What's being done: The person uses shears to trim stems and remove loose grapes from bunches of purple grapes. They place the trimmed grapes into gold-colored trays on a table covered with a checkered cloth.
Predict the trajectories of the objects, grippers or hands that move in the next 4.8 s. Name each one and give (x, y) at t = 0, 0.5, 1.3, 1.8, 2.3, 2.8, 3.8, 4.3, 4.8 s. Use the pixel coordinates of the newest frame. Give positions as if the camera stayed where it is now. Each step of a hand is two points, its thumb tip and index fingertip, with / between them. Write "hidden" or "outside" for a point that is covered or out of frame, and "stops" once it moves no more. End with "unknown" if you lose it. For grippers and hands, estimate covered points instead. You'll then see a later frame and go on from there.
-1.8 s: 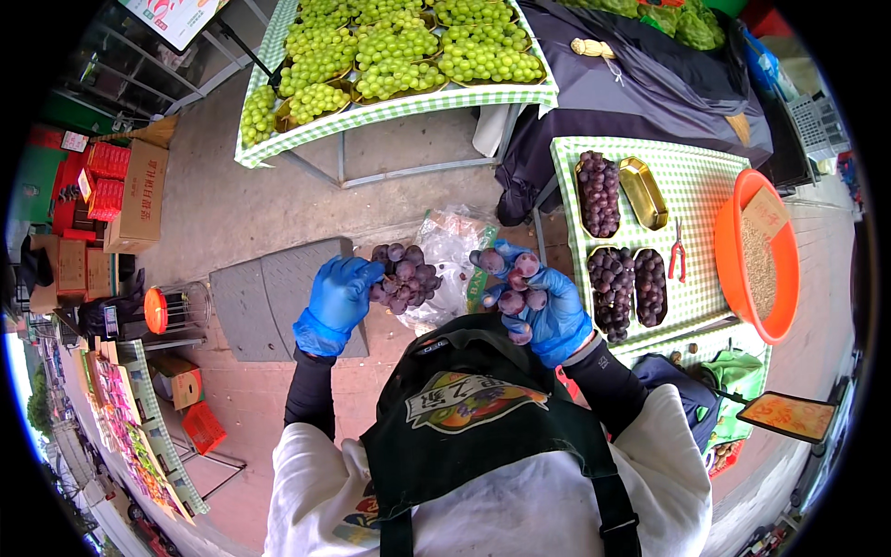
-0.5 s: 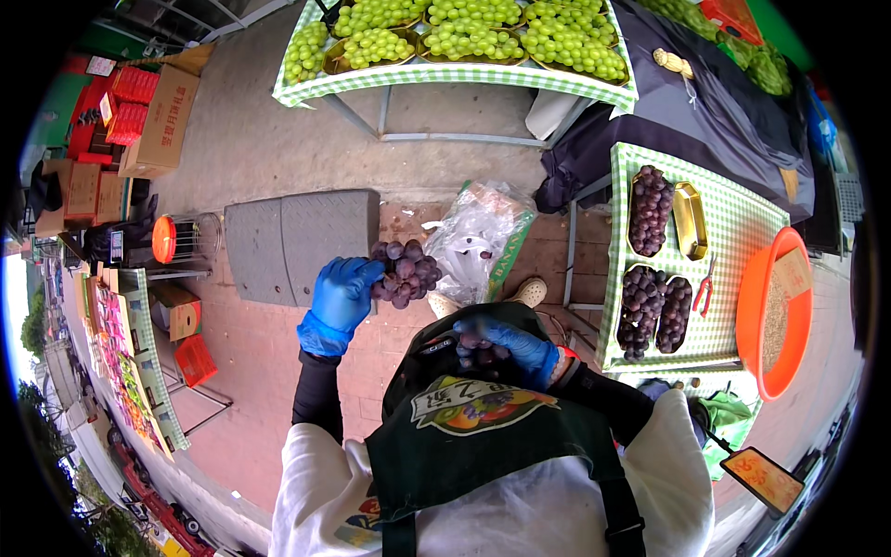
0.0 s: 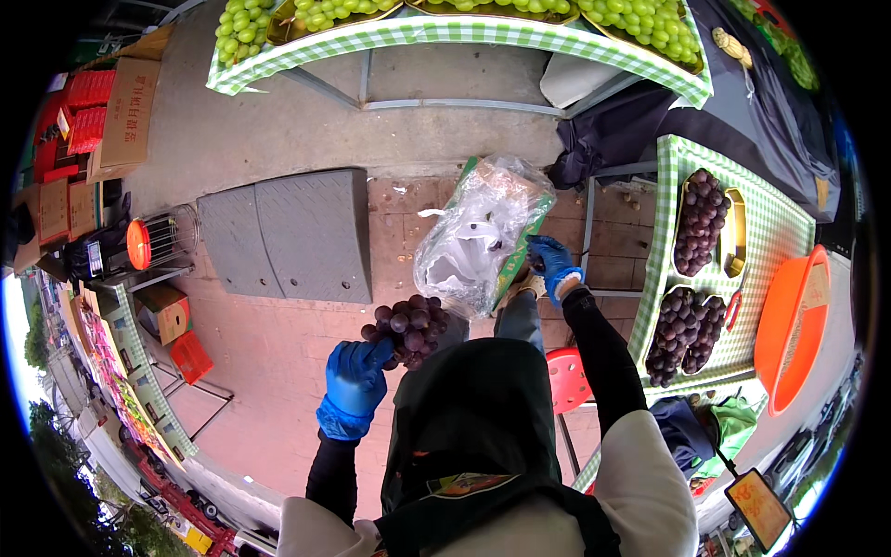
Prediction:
large bunch of purple grapes: (408, 330) (408, 308) (417, 311) (419, 331) (389, 359) (436, 377) (451, 352) (557, 315) (601, 305)
handful of loose purple grapes: (537, 262) hidden hidden (513, 247) (600, 414) (641, 523) (633, 406) hidden hidden
left hand: (374, 361)/(389, 342) (388, 341)/(398, 327) (395, 342)/(406, 328) (387, 364)/(402, 348) (352, 382)/(368, 372) (390, 383)/(408, 376) (406, 350)/(422, 348) (519, 309)/(541, 309) (571, 296)/(596, 298)
right hand: (533, 244)/(528, 242) (502, 246)/(506, 243) (496, 247)/(500, 242) (529, 249)/(504, 227) (655, 346)/(597, 283) (663, 449)/(649, 392) (625, 364)/(610, 344) (643, 379)/(648, 372) (639, 364)/(638, 360)

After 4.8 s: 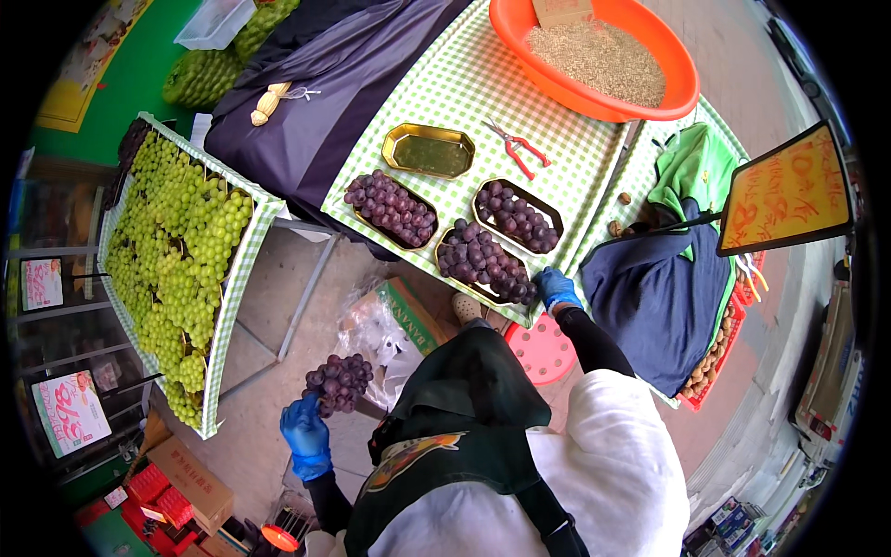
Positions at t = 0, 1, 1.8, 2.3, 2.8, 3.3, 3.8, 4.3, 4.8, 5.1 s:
large bunch of purple grapes: (340, 383) (343, 362) (335, 371) (337, 392) (342, 399) (344, 403) (342, 401) (315, 399) (282, 416) (266, 445)
red-handled shears: (517, 146) (517, 146) (517, 146) (517, 146) (517, 146) (517, 146) (517, 146) (515, 137) (338, 232) (222, 454)
empty gold tray: (429, 150) (429, 150) (420, 162) (423, 167) (424, 165) (427, 164) (418, 167) stops
left hand: (312, 406)/(317, 395) (314, 400)/(319, 384) (314, 418)/(313, 399) (322, 435)/(321, 420) (331, 442)/(325, 419) (334, 445)/(329, 425) (327, 440)/(326, 424) (305, 438)/(299, 422) (276, 440)/(271, 430) (260, 453)/(249, 446)
right hand: (540, 283)/(538, 280) (580, 158)/(585, 151) (458, 150)/(451, 137) (456, 159)/(446, 149) (421, 183)/(420, 179) (419, 181)/(419, 177) (447, 172)/(437, 158) (526, 155)/(536, 127) (374, 247)/(354, 222) (259, 438)/(224, 419)

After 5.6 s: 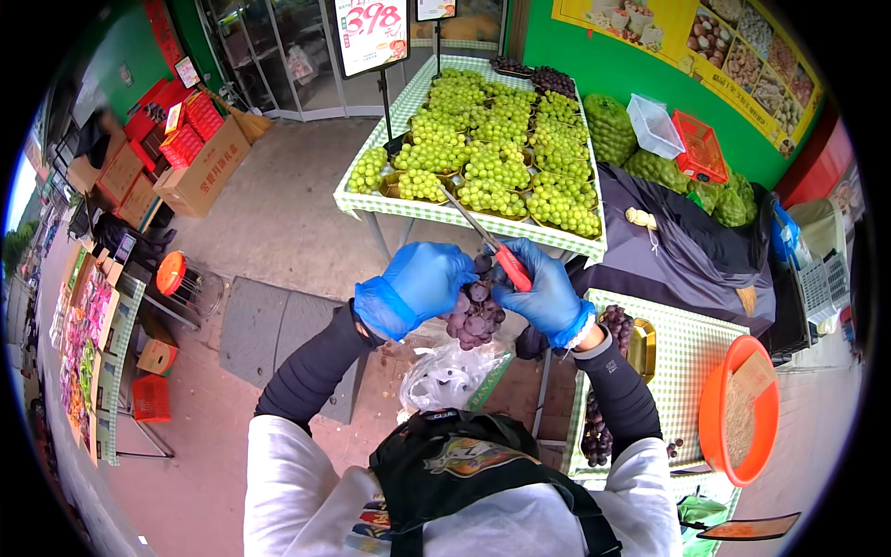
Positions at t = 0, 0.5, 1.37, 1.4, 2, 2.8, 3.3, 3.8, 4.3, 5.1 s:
large bunch of purple grapes: (476, 304) (417, 280) (364, 221) (368, 224) (452, 432) (460, 442) (418, 454) (399, 471) (365, 479) (316, 472)
red-handled shears: (498, 251) (444, 233) (332, 59) (340, 60) (476, 282) (492, 344) (482, 386) (448, 439) (387, 455) (334, 469)
left hand: (459, 286)/(469, 274) (409, 249)/(418, 237) (296, 161)/(375, 137) (312, 162)/(394, 138) (458, 369)/(509, 376) (462, 386)/(498, 402) (425, 403)/(451, 416) (402, 433)/(429, 451) (355, 463)/(365, 464) (302, 470)/(309, 467)
right hand: (492, 291)/(493, 250) (447, 268)/(444, 222) (365, 140)/(357, 92) (373, 143)/(366, 96) (464, 330)/(459, 301) (489, 370)/(484, 356) (479, 424)/(486, 392) (455, 482)/(467, 438) (440, 417)/(440, 407) (393, 399)/(393, 391)

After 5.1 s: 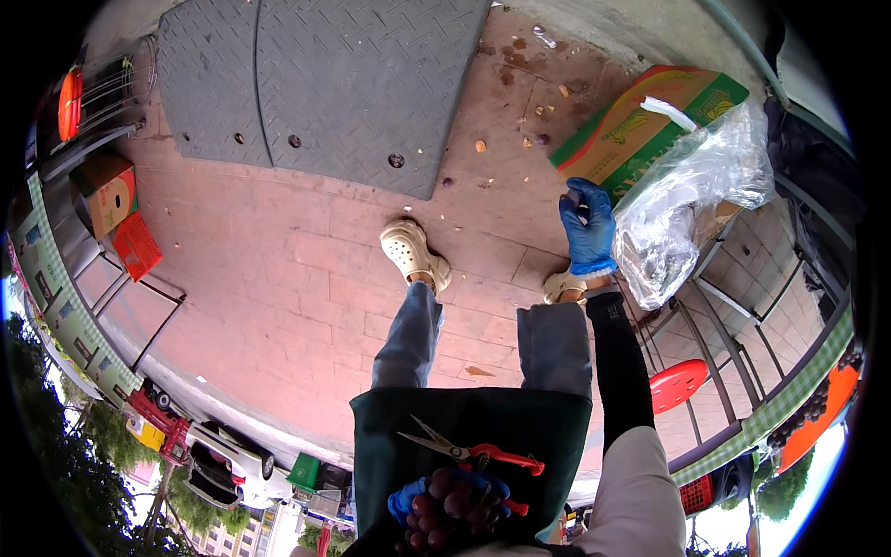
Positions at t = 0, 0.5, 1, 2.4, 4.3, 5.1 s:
large bunch of purple grapes: (454, 510) (429, 420) (416, 413) outside outside hidden
red-handled shears: (476, 455) (442, 379) (427, 371) outside hidden hidden
a few loose purple grapes: (583, 212) (493, 192) (444, 184) (694, 435) hidden hidden
left hand: (414, 494)/(433, 495) (390, 416)/(405, 413) (381, 406)/(394, 404) outside unknown
right hand: (570, 200)/(576, 181) (543, 141)/(546, 131) (451, 176)/(453, 175) (666, 373)/(660, 364) (664, 514)/(645, 507) unknown

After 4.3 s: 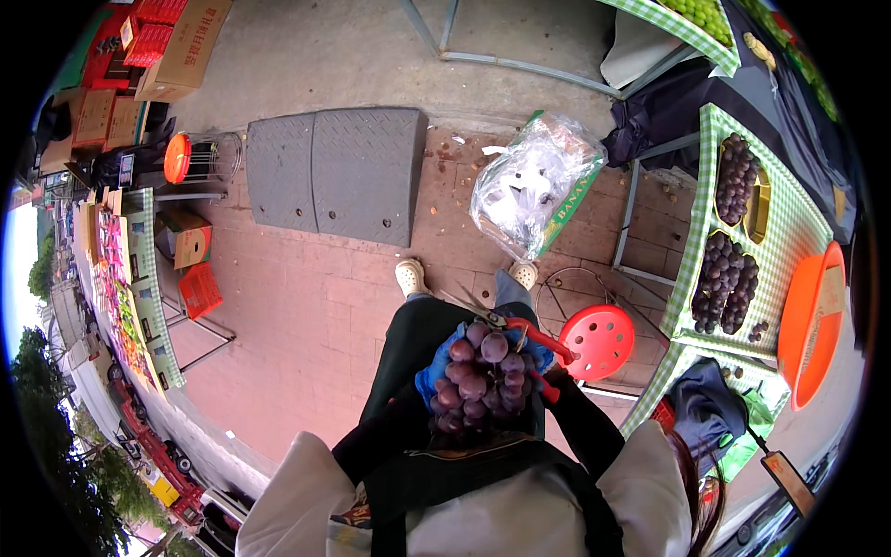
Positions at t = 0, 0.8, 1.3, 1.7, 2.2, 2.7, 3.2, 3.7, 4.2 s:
large bunch of purple grapes: (479, 379) (567, 328) (587, 239) (672, 198) (711, 187) (702, 176) (634, 174) (547, 186) (531, 240)
red-handled shears: (510, 327) (643, 300) (667, 228) (724, 197) (733, 178) (727, 154) (669, 135) (550, 164) (529, 221)
a few loose purple grapes: hidden hidden hidden (721, 332) (753, 324) (770, 319) (780, 316) hidden hidden
left hand: (459, 350)/(477, 350) (571, 237)/(581, 271) (583, 145)/(624, 170) (682, 145)/(699, 161) (712, 149)/(717, 151) (698, 148)/(699, 141) (628, 149)/(633, 138) (530, 181)/(544, 178) (512, 230)/(533, 230)
right hand: (506, 322)/(488, 317) (538, 349)/(520, 333) (586, 309)/(528, 285) (677, 297)/(649, 271) (741, 323)/(743, 316) (748, 323)/(755, 319) (726, 237)/(727, 216) (608, 246)/(609, 241) (604, 237)/(604, 230)

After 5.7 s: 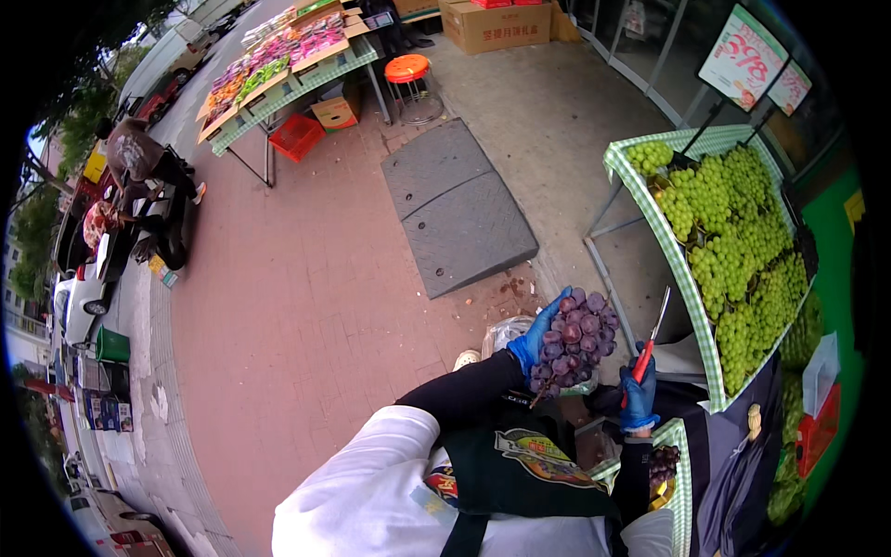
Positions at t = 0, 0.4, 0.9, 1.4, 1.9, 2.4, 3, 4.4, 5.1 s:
large bunch of purple grapes: (576, 338) (605, 316) (615, 300) (610, 296) (617, 307) (628, 320) (619, 316) (630, 323) (660, 383)
red-handled shears: (650, 344) (615, 417) (609, 417) (615, 414) (613, 420) (613, 430) (615, 432) (607, 429) (598, 469)
left hand: (577, 297)/(601, 309) (598, 269)/(634, 283) (610, 255)/(647, 266) (602, 254)/(638, 263) (608, 262)/(642, 280) (624, 280)/(655, 297) (610, 274)/(643, 288) (628, 283)/(657, 293) (664, 346)/(686, 368)
right hand: (621, 375)/(638, 346) (599, 449)/(603, 422) (596, 453)/(594, 425) (602, 445)/(601, 419) (598, 458)/(594, 428) (596, 469)/(589, 443) (603, 472)/(593, 449) (595, 470)/(580, 444) (579, 496)/(573, 474)

